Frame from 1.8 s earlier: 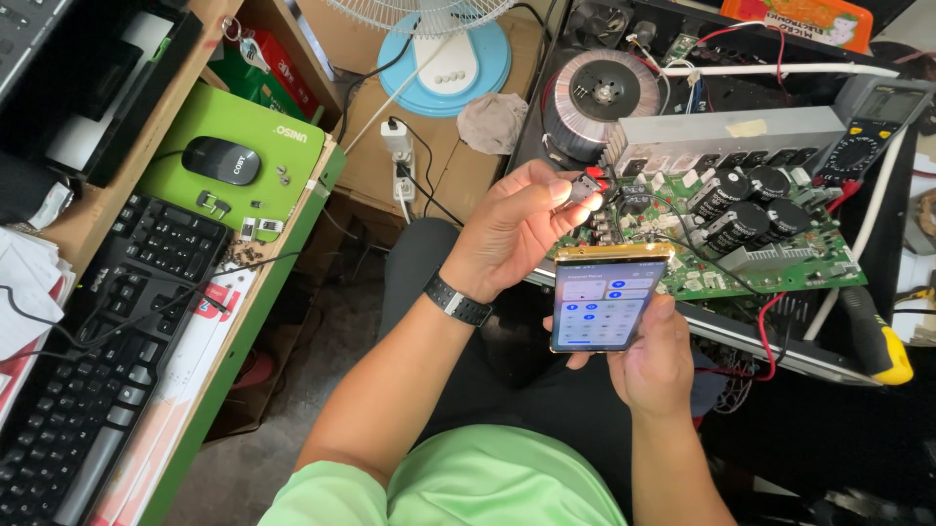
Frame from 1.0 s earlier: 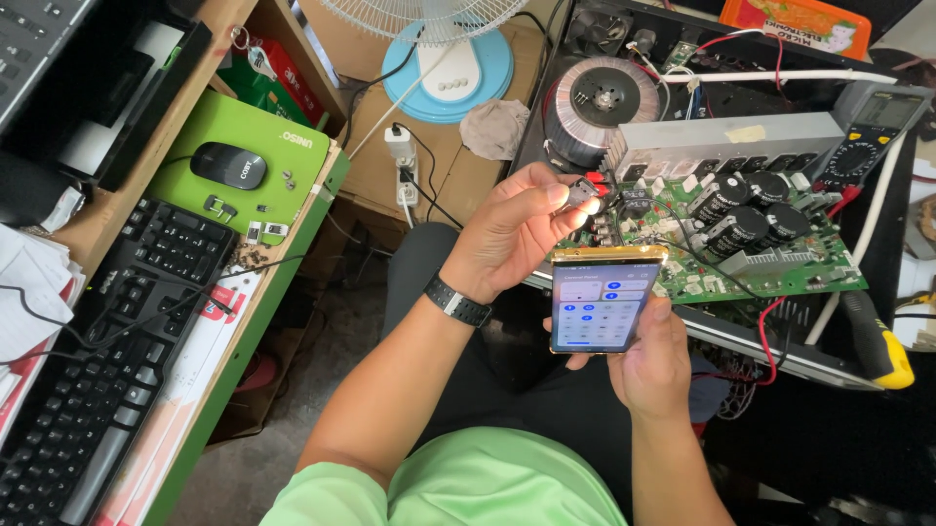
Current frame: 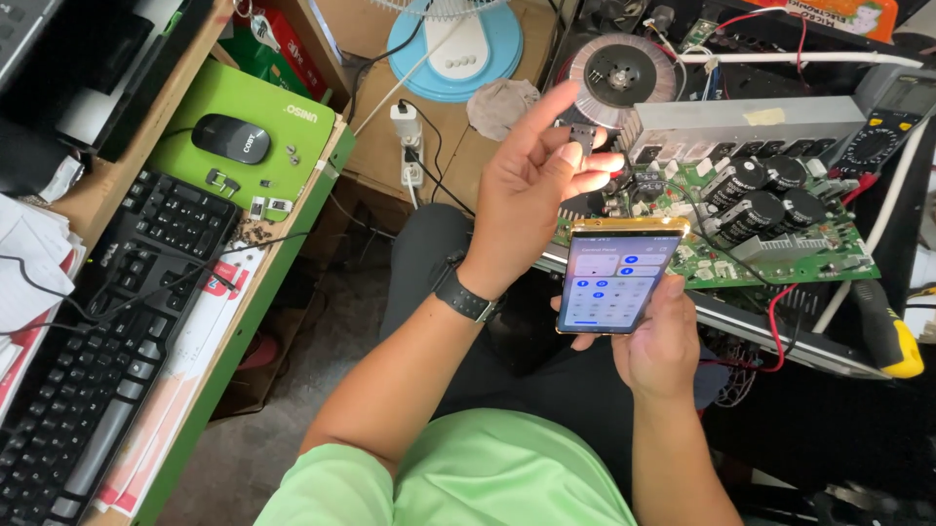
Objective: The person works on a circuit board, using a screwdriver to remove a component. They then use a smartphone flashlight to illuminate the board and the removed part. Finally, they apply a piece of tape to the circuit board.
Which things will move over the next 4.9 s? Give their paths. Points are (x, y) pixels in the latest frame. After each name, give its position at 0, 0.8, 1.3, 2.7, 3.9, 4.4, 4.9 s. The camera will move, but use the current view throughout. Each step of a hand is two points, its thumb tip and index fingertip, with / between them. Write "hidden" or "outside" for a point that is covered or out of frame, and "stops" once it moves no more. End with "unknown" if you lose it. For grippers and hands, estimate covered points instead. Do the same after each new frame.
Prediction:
small black power transistor: (581, 140) (586, 164) (591, 149) (591, 146) (596, 147) stops
left hand: (573, 151)/(572, 91) (580, 147)/(587, 137) (580, 168)/(593, 119) (598, 160)/(610, 120) (598, 167)/(610, 117) (601, 174)/(606, 113) (595, 171)/(610, 120)

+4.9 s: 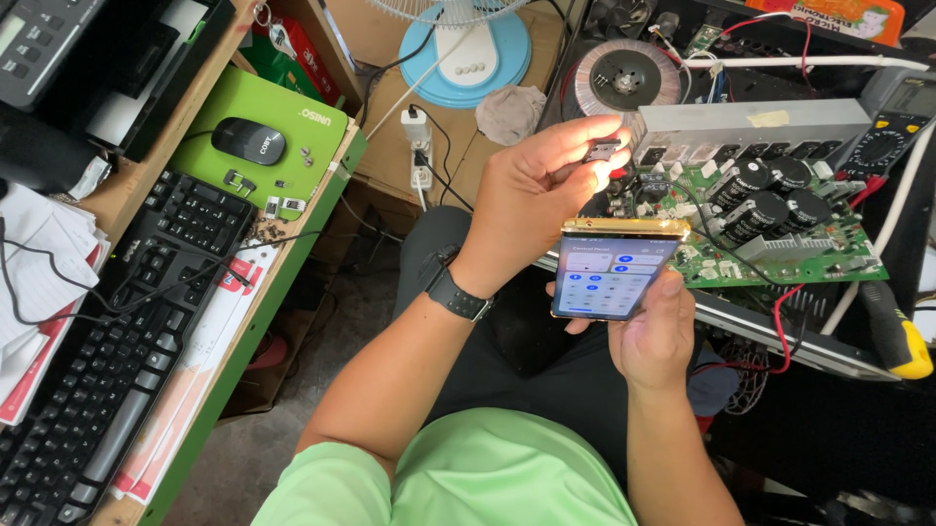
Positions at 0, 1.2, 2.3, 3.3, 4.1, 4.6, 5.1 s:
smartphone with gold edge: (616, 272) (619, 273) (636, 275) (641, 274) (627, 267) (615, 262) (622, 266)
small black power transistor: (601, 150) (614, 152) (633, 148) stops
left hand: (596, 170)/(610, 120) (620, 164)/(634, 130) (628, 168)/(653, 124) (612, 161)/(654, 112) (617, 160)/(663, 111) (617, 158)/(660, 108) (611, 161)/(654, 113)
right hand: (669, 283)/(605, 261) (678, 282)/(599, 270) (693, 289)/(625, 262) (705, 285)/(621, 261) (683, 279)/(614, 258) (681, 333)/(631, 311) (678, 283)/(613, 256)

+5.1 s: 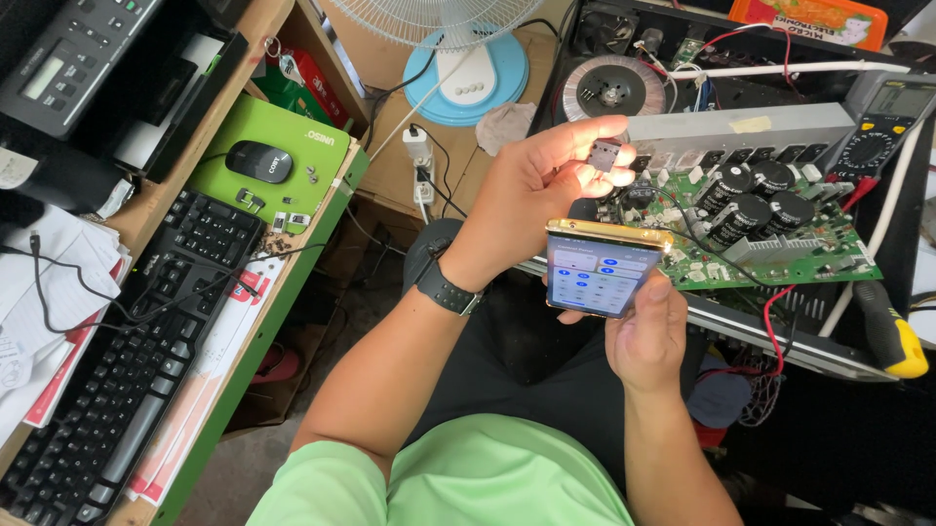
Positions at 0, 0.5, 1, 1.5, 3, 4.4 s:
smartphone with gold edge: (601, 270) (600, 271) (599, 272) (596, 273) (861, 281) (759, 291)
left hand: (586, 171)/(622, 124) (586, 175)/(617, 124) (585, 169)/(620, 124) (575, 168)/(611, 125) (540, 160)/(554, 178) (558, 148)/(558, 164)
right hand: (655, 285)/(593, 261) (652, 286)/(594, 261) (652, 287)/(594, 260) (654, 288)/(596, 255) (927, 318)/(848, 253) (836, 310)/(744, 280)

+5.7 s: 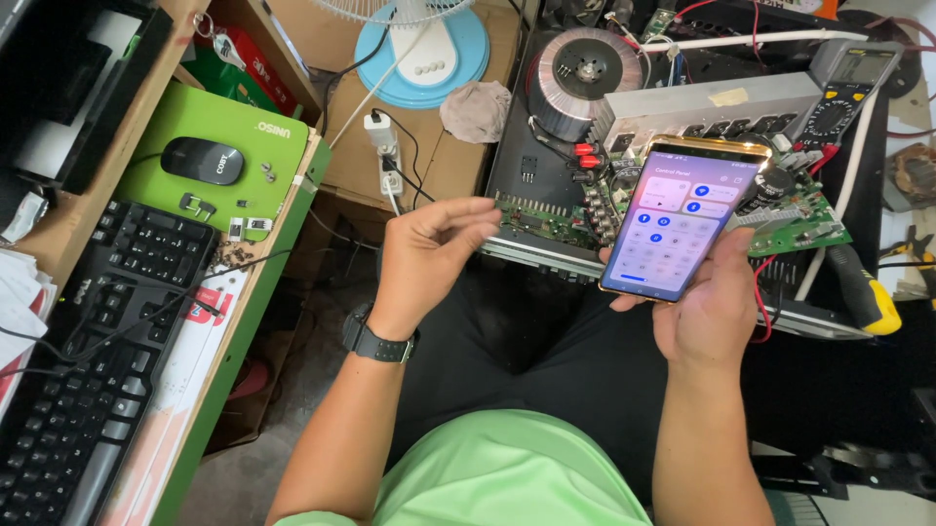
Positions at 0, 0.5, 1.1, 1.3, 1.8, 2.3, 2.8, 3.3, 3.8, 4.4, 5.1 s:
smartphone with gold edge: (680, 219) (673, 213) (680, 215) (684, 224) (526, 242) (490, 255) (496, 260) (486, 266) (309, 297) (117, 418) outside
left hand: (494, 226)/(493, 199) (532, 162)/(535, 139) (523, 156)/(526, 145) (527, 159)/(530, 148) (436, 206)/(537, 200) (495, 281)/(494, 216) (499, 271)/(501, 223) (474, 261)/(485, 223) (353, 270)/(313, 241) (145, 362)/(128, 347) outside
right hand: (748, 226)/(662, 213) (732, 222)/(653, 219) (745, 227)/(650, 217) (751, 238)/(656, 214) (604, 236)/(530, 238) (553, 246)/(500, 248) (557, 250)/(502, 247) (546, 247)/(492, 249) (383, 299)/(359, 272) (194, 429)/(177, 372) (280, 328)/(269, 315)

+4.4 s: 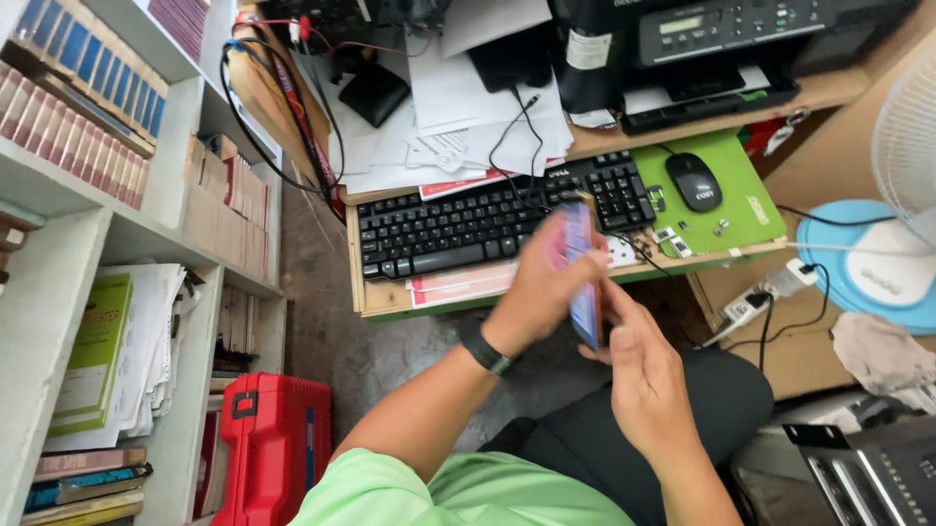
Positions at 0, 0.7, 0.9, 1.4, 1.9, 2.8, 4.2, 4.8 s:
smartphone with gold edge: (584, 270) (409, 104) (397, 92) (396, 89) hidden hidden hidden hidden
left hand: (603, 257)/(599, 239) (429, 108)/(402, 114) (418, 99)/(372, 87) (443, 139)/(408, 104) (868, 431)/(784, 465) outside outside outside
right hand: (624, 328)/(603, 279) (680, 330)/(647, 305) (681, 335)/(640, 314) (674, 355)/(631, 334) outside/(896, 443) outside unknown

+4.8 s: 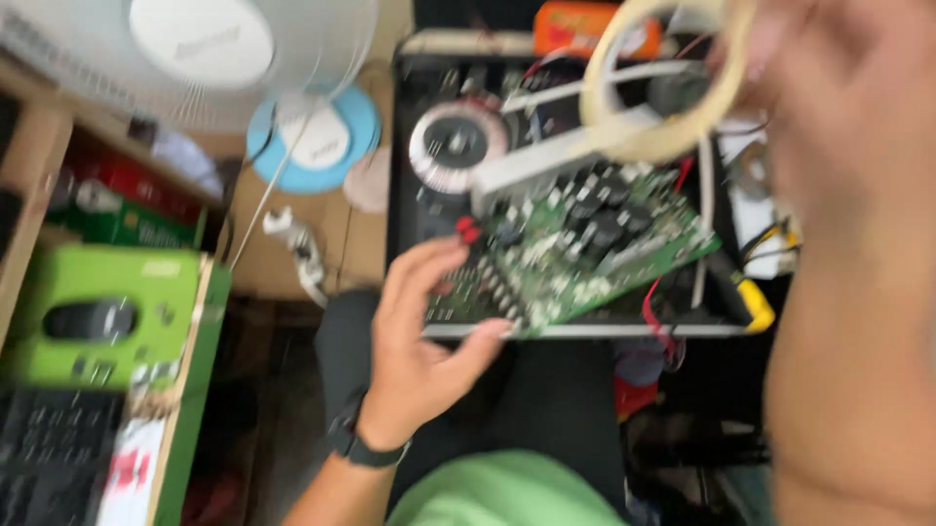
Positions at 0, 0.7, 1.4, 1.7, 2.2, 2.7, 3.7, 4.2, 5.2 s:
roll of masking tape: (665, 73) (464, 321) (472, 329) (469, 323) (461, 336) (463, 374) (481, 319) (468, 293) (497, 285)
left hand: (504, 320)/(469, 254) (498, 359)/(436, 274) (507, 359)/(445, 273) (506, 354)/(441, 273) (483, 381)/(451, 281) (449, 331)/(470, 309) (502, 363)/(489, 312) (502, 331)/(506, 319) (532, 318)/(527, 303)
right hand: (728, 62)/(746, 28) (523, 317)/(520, 306) (518, 330)/(507, 331) (514, 316)/(508, 321) (527, 333)/(530, 340) (533, 356)/(531, 360) (536, 318)/(536, 314) (535, 319)/(534, 295) (553, 300)/(548, 303)

